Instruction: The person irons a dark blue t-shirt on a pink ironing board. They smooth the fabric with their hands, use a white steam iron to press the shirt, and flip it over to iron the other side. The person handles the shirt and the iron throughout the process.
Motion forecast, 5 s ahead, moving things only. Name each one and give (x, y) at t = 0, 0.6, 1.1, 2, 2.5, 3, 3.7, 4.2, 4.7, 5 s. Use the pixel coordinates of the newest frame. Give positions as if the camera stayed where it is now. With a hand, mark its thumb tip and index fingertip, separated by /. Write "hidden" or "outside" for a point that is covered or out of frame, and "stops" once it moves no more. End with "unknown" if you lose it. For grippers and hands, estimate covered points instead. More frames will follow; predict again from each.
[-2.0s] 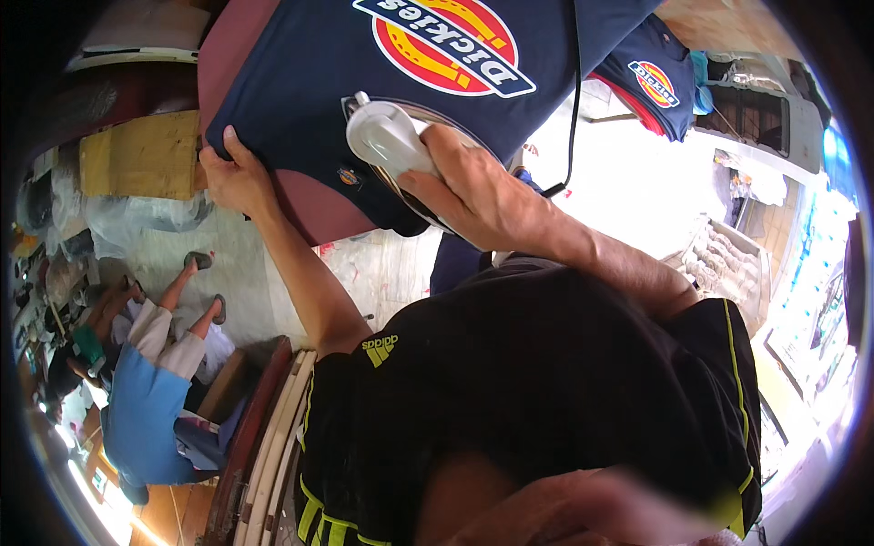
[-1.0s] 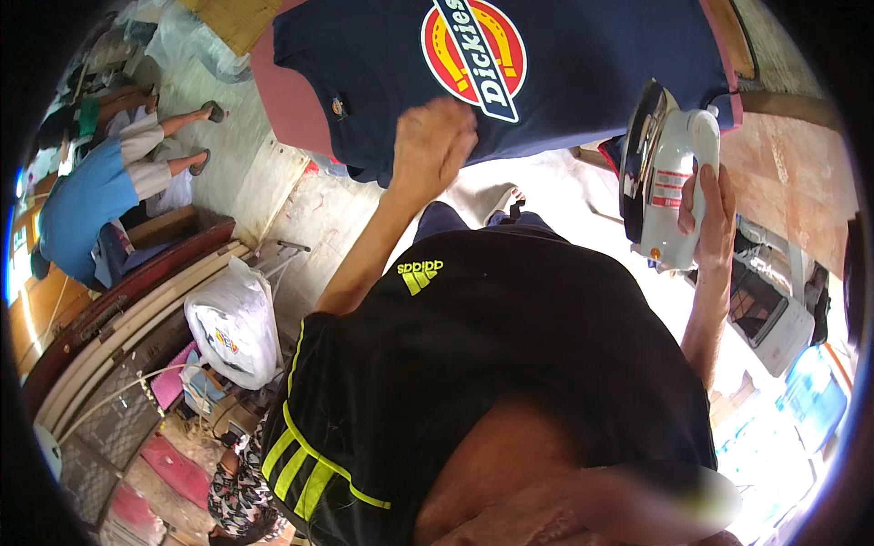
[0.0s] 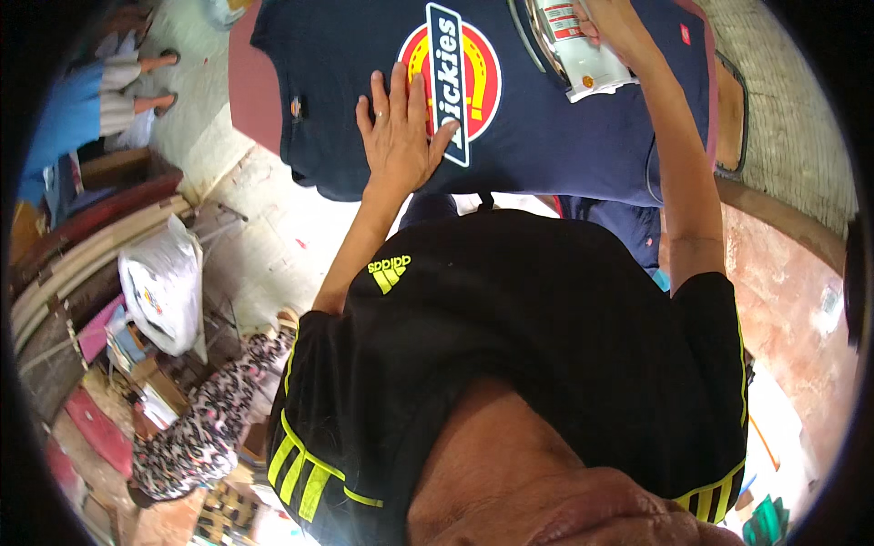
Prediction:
white steam iron: (574, 38) (585, 98) (575, 98) (630, 62) (717, 124) (664, 91) (642, 74) outside outside outside
left hand: (454, 120)/(421, 75) (406, 153)/(356, 135) unknown
right hand: outside (581, 39)/(581, 55) (554, 22)/(559, 37) (630, 19)/(634, 21) (734, 105)/(730, 106) (665, 39)/(663, 50) (624, 20)/(633, 30) outside outside outside

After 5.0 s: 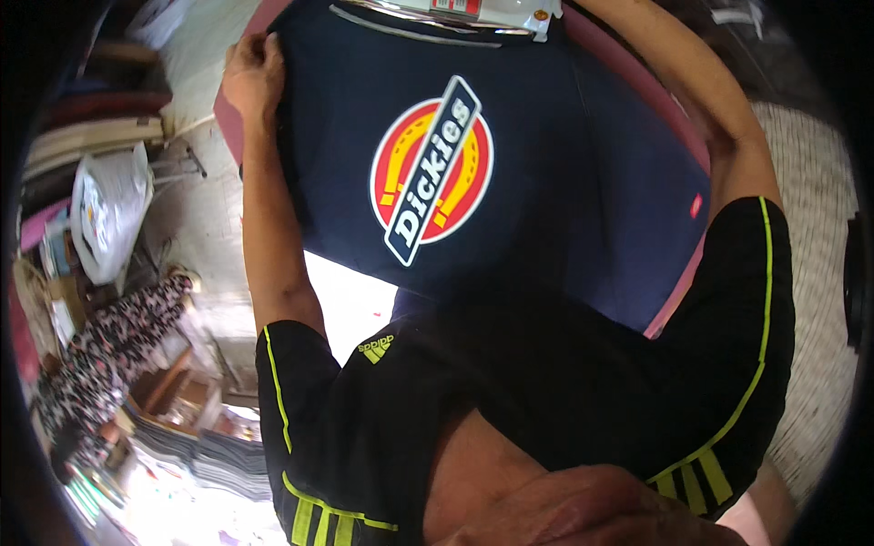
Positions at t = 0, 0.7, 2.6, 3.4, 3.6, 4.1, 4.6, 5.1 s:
dark blue Dickies sleeveless shirt: (485, 184) (485, 184) (538, 231) (577, 276) (576, 254) (657, 241) (725, 323) (530, 271)
white steam iron: (457, 14) (726, 304) (677, 346) stops
left hand: (274, 35)/(265, 37) (634, 302)/(668, 259) (506, 340)/(507, 335) (318, 368)/(321, 295) (74, 426)/(32, 344) unknown
right hand: outside (807, 284)/(787, 288) (760, 239)/(753, 198) unknown

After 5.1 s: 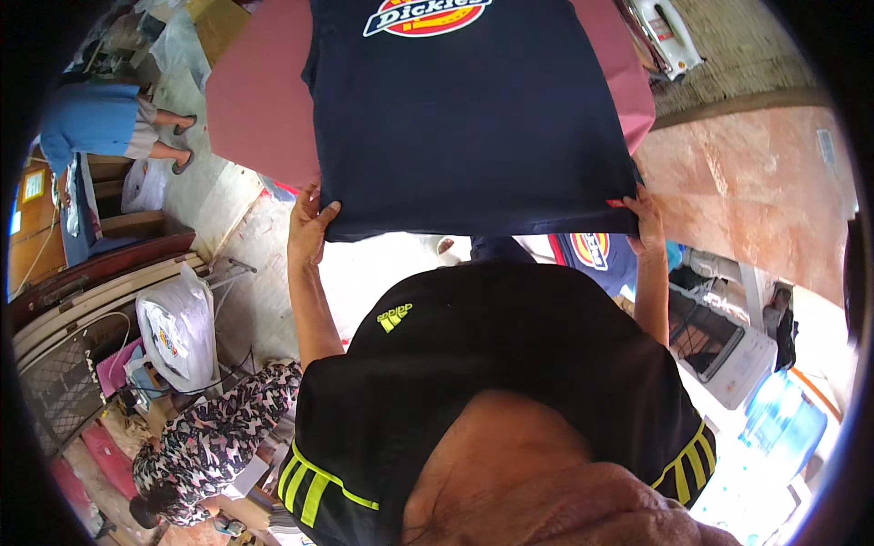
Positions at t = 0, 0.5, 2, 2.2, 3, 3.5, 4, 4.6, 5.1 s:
dark blue Dickies sleeveless shirt: (464, 102) (459, 129) (400, 35) (417, 44) (437, 79) (393, 56) (403, 62) stops
left hand: (340, 203)/(325, 174) (363, 238)/(349, 217) (305, 195)/(276, 208) (317, 106)/(299, 96) (352, 7)/outside (299, 180)/(299, 195) (343, 296)/(350, 311) (341, 267)/(346, 280) (342, 267)/(347, 280)
right hand: (624, 199)/(618, 176) (598, 235)/(594, 216) (271, 135)/(265, 132) (293, 30)/(292, 29) outside outside outside (543, 77)/(547, 57) (553, 188)/(548, 176)

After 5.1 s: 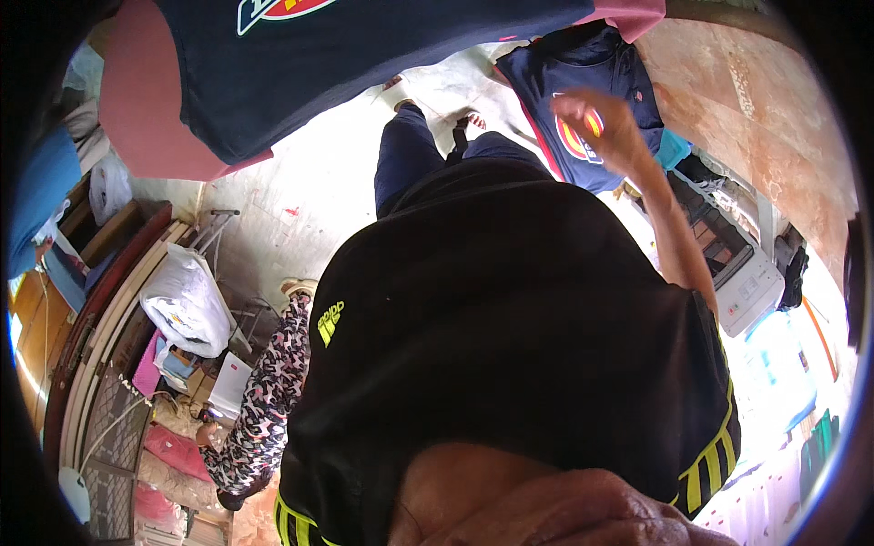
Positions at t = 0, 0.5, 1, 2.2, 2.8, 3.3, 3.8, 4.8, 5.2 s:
dark blue Dickies sleeveless shirt: (314, 48) (314, 48) (314, 48) (314, 48) (314, 48) outside outside outside outside
left hand: (325, 225)/(333, 233) (345, 185)/(351, 191) (369, 167)/(373, 172) (379, 152)/(379, 156) (304, 42)/(276, 33) (249, 14)/(210, 7) unknown
right hand: (559, 118)/(553, 101) (564, 178)/(557, 170) (546, 87)/(539, 79) (539, 62)/(535, 58) outside outside unknown

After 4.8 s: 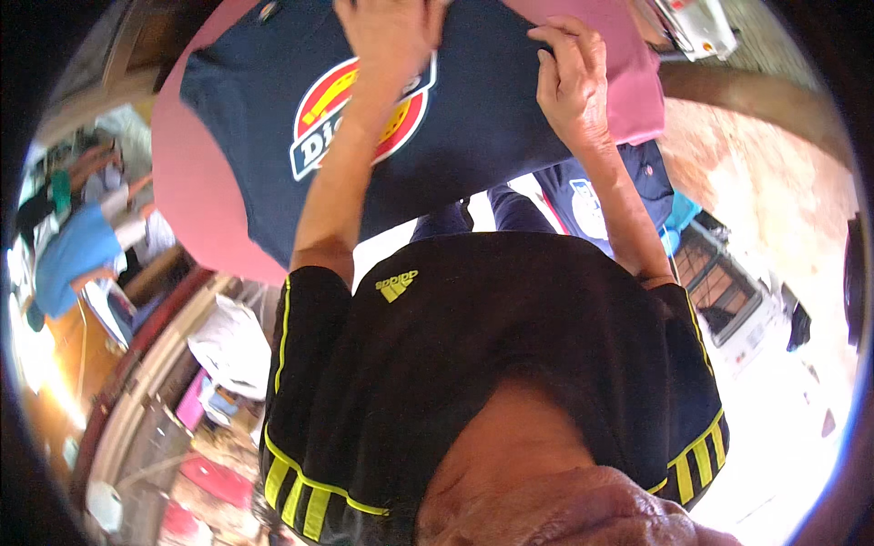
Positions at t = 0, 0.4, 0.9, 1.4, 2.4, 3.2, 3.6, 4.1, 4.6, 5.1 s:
left hand: outside (485, 147)/(436, 94) (297, 186)/(256, 176) (347, 127)/(316, 100) (274, 185)/(242, 170) (249, 185)/(220, 169) (240, 180)/(213, 166) (245, 190)/(219, 172) (266, 186)/(235, 172) outside
right hand: (544, 49)/(534, 29) (479, 62)/(465, 23) (380, 96)/(352, 56) (381, 44)/outside (522, 39)/outside (496, 3)/outside (499, 3)/outside (513, 21)/outside (547, 29)/(550, 11) (553, 44)/(563, 16)

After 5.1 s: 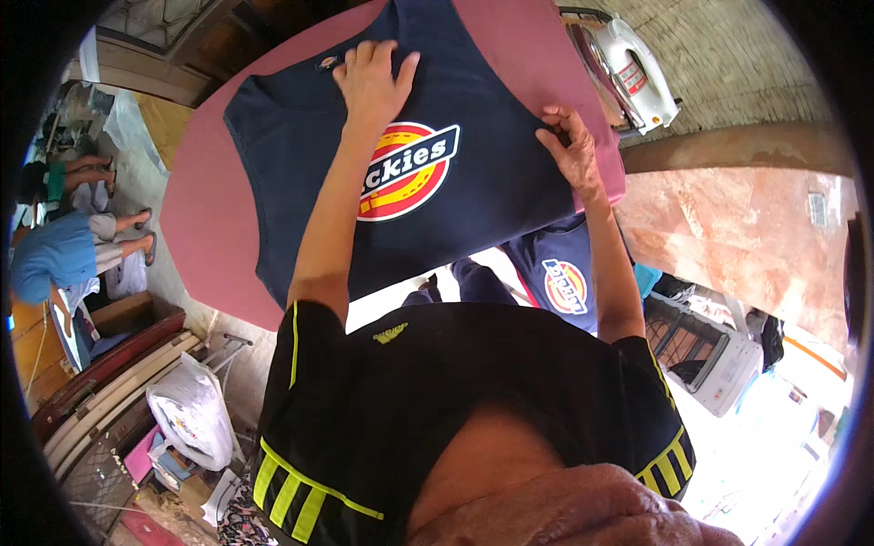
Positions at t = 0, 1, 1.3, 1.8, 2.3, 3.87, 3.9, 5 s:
dark blue Dickies sleeveless shirt: (407, 171) (409, 167) (406, 167) (390, 174) (393, 178) (390, 177) (389, 177) (405, 136)
left hand: (414, 57)/(393, 45) outside outside/(409, 2) (457, 47)/(429, 10) (243, 110)/(239, 89) (288, 203)/(270, 188) (299, 179)/(280, 162) (441, 49)/(424, 15)
right hand: (536, 131)/(544, 109) (540, 153)/(547, 124) (547, 154)/(553, 123) (557, 141)/(549, 133) (426, 96)/(420, 81) (246, 115)/(239, 109) (245, 119)/(237, 111) (471, 147)/(470, 112)

